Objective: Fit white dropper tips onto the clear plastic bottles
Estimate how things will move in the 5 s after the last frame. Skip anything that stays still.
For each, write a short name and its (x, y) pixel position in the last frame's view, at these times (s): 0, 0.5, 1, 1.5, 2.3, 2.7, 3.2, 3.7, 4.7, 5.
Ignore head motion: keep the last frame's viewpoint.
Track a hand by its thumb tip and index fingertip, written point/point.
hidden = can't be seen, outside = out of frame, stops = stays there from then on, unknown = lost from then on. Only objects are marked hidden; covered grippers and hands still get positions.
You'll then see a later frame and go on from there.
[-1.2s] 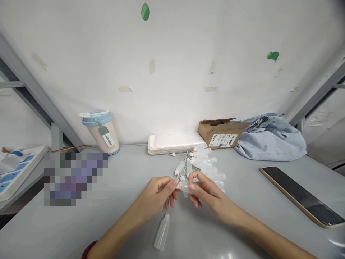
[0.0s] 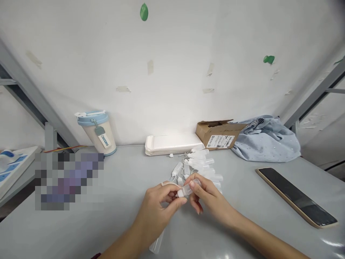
clear plastic bottle with white tethered tip: (188, 190) (188, 189) (188, 190) (188, 190) (189, 188) (188, 193) (187, 192) (187, 191) (205, 196) (211, 197)
small white dropper tip: (171, 155) (171, 155) (171, 155) (171, 155) (171, 155) (171, 155) (171, 155) (171, 155) (173, 155) (169, 162)
left hand: (184, 196)/(185, 196) (184, 197)/(185, 197) (185, 199)/(183, 202) (183, 188)/(182, 210) (180, 187)/(182, 203) (182, 197)/(181, 210) (185, 186)/(187, 207) (181, 193)/(175, 213) (172, 158)/(173, 156) (169, 164)/(168, 161)
right hand: (189, 180)/(187, 188) (192, 179)/(187, 188) (190, 183)/(185, 190) (189, 187)/(184, 186) (191, 184)/(187, 188) (188, 184)/(189, 194) (190, 182)/(190, 194) (187, 186)/(187, 197) (191, 181)/(185, 175) (168, 244)/(160, 225)

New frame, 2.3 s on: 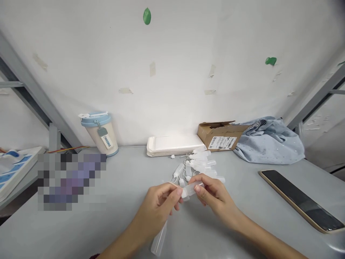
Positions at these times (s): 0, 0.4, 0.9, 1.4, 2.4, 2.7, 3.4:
clear plastic bottle with white tethered tip: (190, 190) (189, 195) (189, 194) (188, 194) (207, 198) (212, 199) (212, 199)
clear plastic bottle without tip: (159, 240) (159, 240) (159, 240) (159, 240) (159, 240) (159, 240) (169, 223)
small white dropper tip: (173, 156) (173, 156) (173, 156) (173, 156) (175, 156) (170, 164) (157, 185)
left hand: (182, 188)/(183, 205) (183, 199)/(182, 213) (187, 188)/(188, 209) (182, 194)/(177, 215) (174, 160)/(175, 157) (170, 165)/(169, 163) (157, 186)/(158, 184)
right hand: (193, 186)/(189, 190) (190, 186)/(191, 197) (192, 184)/(192, 196) (189, 188)/(189, 199) (192, 183)/(186, 177) (170, 247)/(161, 228) (170, 247)/(170, 236)

